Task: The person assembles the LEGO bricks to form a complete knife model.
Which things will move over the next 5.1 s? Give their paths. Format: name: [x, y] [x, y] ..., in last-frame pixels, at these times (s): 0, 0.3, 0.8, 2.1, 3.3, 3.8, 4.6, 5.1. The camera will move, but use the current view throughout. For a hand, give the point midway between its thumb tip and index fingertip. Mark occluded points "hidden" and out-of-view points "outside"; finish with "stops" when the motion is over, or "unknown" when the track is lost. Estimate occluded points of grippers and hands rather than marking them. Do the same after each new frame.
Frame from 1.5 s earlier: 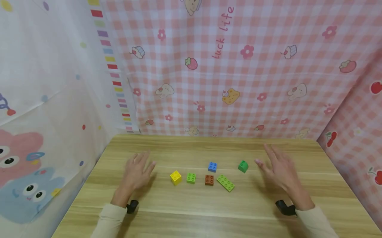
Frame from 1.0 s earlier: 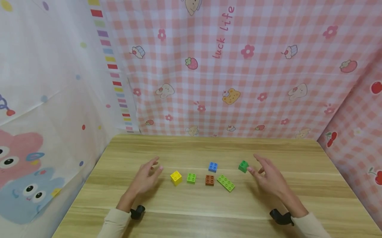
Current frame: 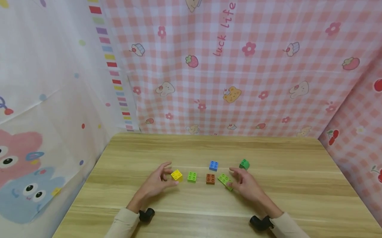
yellow square brick: [177, 176] [177, 176] [177, 176] [179, 181] [179, 184] [179, 186] stops
long lime green brick: [226, 180] [227, 180] [227, 181] [214, 171] [182, 175] [178, 178] stops
left hand: [175, 169] [177, 173] [179, 176] [178, 179] stops
right hand: [226, 173] [224, 176] [223, 180] [210, 169] [181, 174] [178, 176] stops

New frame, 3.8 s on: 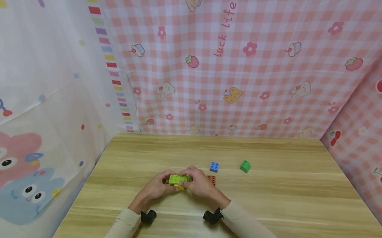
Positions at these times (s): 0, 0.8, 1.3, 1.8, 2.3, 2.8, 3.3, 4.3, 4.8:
right hand: [178, 177] [177, 177] [177, 177] [178, 177] [179, 178] [179, 177] [197, 172] [209, 177] [209, 177]

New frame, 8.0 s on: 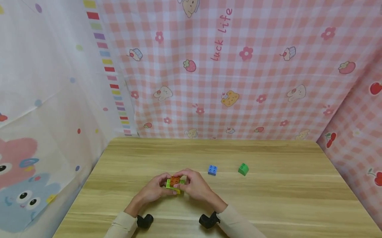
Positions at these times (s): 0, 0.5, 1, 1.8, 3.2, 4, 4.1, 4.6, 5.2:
right hand: [174, 179] [173, 179] [174, 180] [174, 180] [174, 181] [180, 175] [184, 172] [189, 173] [189, 176]

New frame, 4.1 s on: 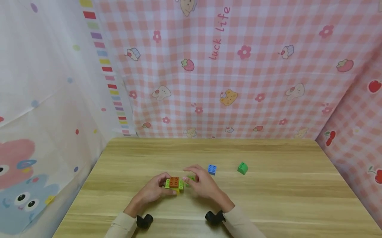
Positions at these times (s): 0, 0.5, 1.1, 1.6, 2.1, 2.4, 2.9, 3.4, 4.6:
lime green square brick: [191, 179] [191, 179] [190, 181] [190, 180] [190, 181] [190, 181] [190, 178] [190, 172] [174, 173]
right hand: [183, 172] [188, 172] [188, 176] [188, 178] [188, 178] [188, 178] [188, 175] [188, 169] [173, 171]

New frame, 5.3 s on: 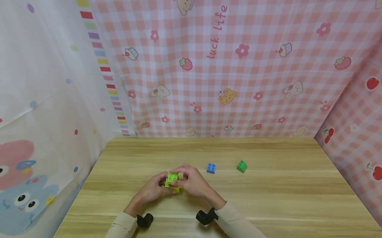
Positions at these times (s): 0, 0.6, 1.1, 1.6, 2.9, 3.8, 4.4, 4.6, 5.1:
right hand: [170, 176] [171, 176] [171, 176] [171, 176] [171, 177] [180, 168] [208, 159] [209, 160] [211, 162]

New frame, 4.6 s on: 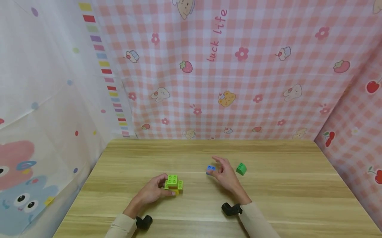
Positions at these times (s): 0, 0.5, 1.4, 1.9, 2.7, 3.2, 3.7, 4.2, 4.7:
blue square brick: [211, 170] [211, 170] [210, 171] [211, 171] [200, 173] [182, 172] [175, 174] [173, 176] [173, 177]
right hand: [208, 162] [210, 164] [208, 168] [209, 168] [199, 170] [181, 169] [175, 172] [173, 174] [172, 175]

